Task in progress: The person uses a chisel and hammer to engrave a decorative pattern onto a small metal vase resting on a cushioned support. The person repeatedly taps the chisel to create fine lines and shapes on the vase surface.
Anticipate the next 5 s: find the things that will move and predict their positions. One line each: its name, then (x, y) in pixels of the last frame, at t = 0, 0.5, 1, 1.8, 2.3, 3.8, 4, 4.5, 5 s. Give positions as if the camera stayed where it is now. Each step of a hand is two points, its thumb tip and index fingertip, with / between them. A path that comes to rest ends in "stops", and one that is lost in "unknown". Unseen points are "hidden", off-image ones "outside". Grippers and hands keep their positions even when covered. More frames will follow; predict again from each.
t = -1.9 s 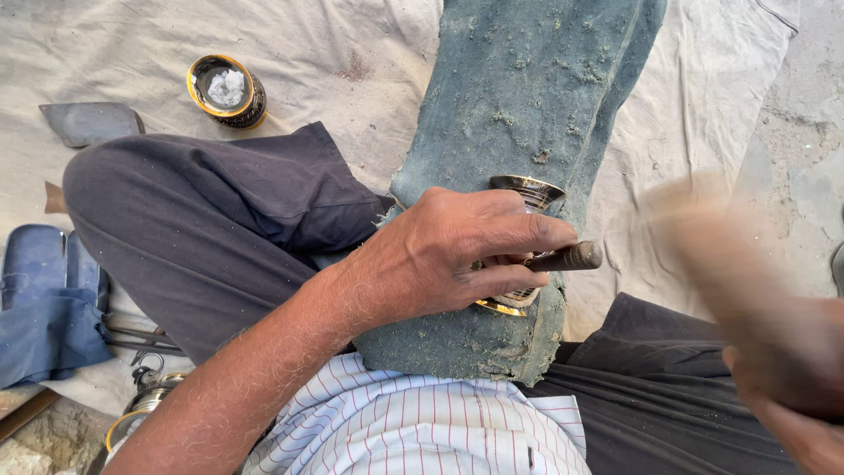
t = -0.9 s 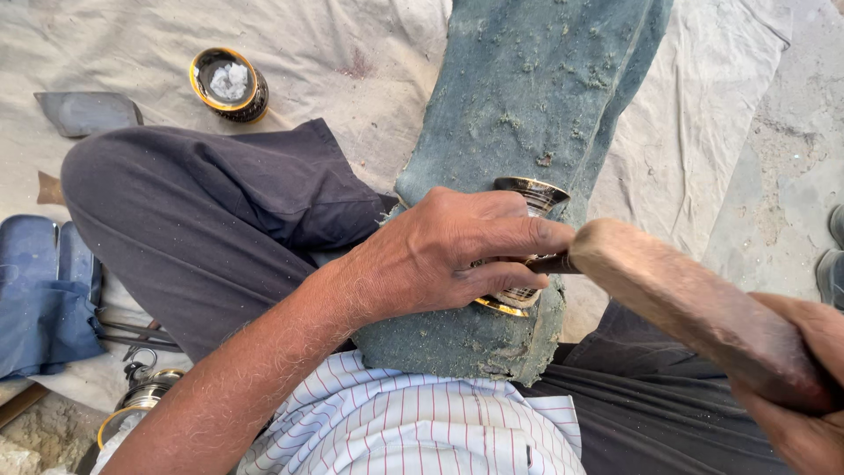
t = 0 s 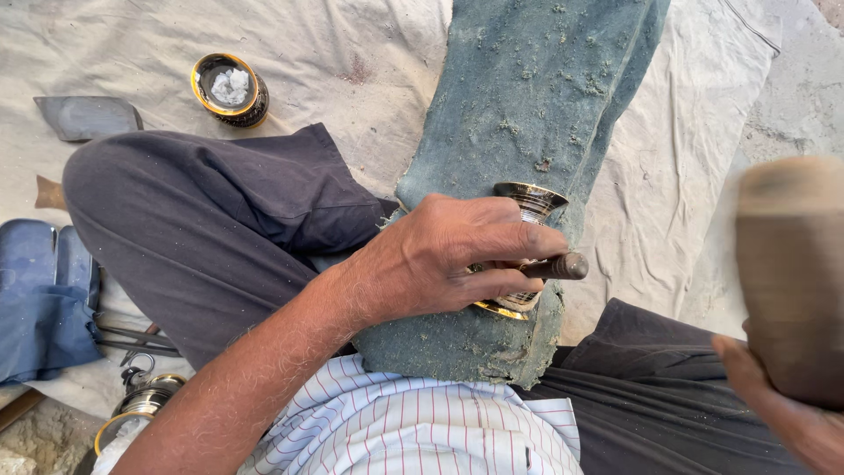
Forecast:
dark metal chisel: (546, 268) (533, 275) (547, 242) (552, 246) (546, 246) (552, 251) (552, 252) (544, 247) (545, 243)
wooden mallet stick: (795, 280) (672, 315) (800, 329) (723, 226) (679, 248) (713, 241) (709, 243) (701, 246) (803, 127)
left hand: (536, 291)/(566, 245) (531, 296)/(555, 250) (549, 270)/(549, 219) (550, 274)/(556, 218) (544, 271)/(543, 224) (545, 280)/(553, 225) (545, 282)/(555, 228) (543, 279)/(548, 230) (551, 278)/(556, 225)
right hand: (791, 366)/(745, 345) (778, 358)/(750, 344) (740, 321)/(734, 323) (736, 316)/(738, 315) (735, 314)/(739, 314) (737, 321)/(751, 318) (737, 325)/(753, 322) (747, 327)/(770, 334) (741, 302)/(765, 334)

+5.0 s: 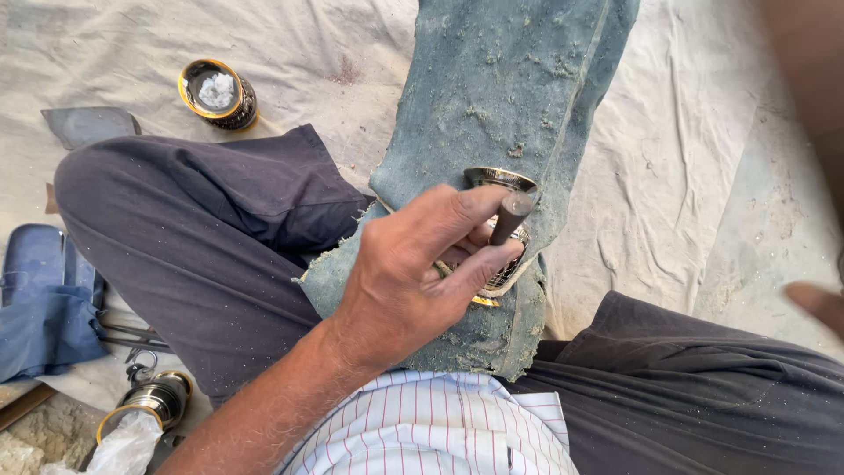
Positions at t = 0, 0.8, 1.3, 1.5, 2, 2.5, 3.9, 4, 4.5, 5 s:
dark metal chisel: (508, 222) (537, 240) (542, 234) (543, 235) (542, 232) (539, 226) (512, 178) (520, 185) (550, 233) (551, 228)
wooden mallet stick: (815, 99) (778, 221) (708, 264) (726, 259) (809, 212) (805, 373) (761, 246) (794, 299) (764, 208) (725, 245)
left hand: (517, 258)/(518, 201) (526, 265)/(547, 209) (527, 268)/(549, 209) (527, 268)/(551, 211) (529, 264)/(551, 207) (528, 263)/(546, 202) (512, 222)/(521, 148) (515, 234)/(527, 167) (530, 263)/(557, 205) (533, 262)/(562, 201)
right hand: (755, 290)/(784, 324) (726, 306)/(756, 340) (715, 296)/(742, 329) (725, 305)/(753, 339) (737, 303)/(762, 338) (769, 295)/(784, 337) (724, 302)/(736, 255) (730, 291)/(741, 256) (750, 323)/(774, 347) (759, 326)/(777, 360)

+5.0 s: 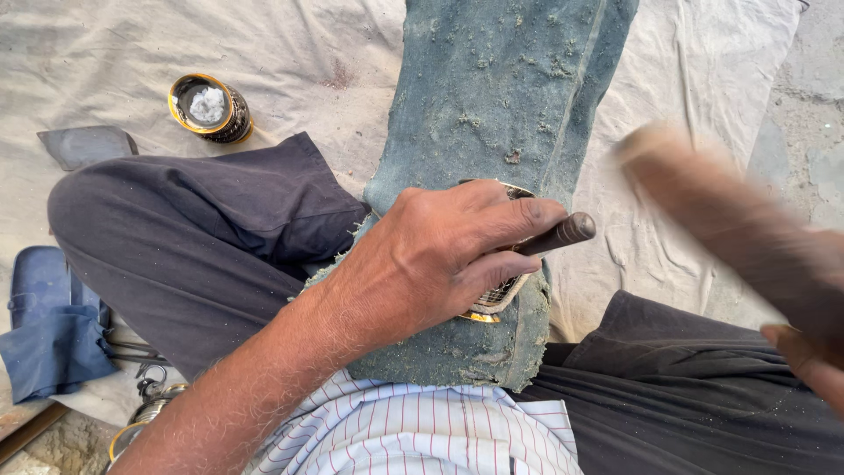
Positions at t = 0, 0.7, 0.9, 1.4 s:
dark metal chisel: (551, 237) (552, 232) (552, 240) (527, 181)
wooden mallet stick: (741, 235) (841, 400) (725, 253) (837, 252)
left hand: (533, 273)/(561, 209) (535, 271)/(565, 202) (534, 272)/(566, 211) (524, 236)/(540, 163)
right hand: (779, 319)/(799, 353) (783, 323)/(811, 344) (777, 323)/(806, 346) (757, 295)/(792, 322)

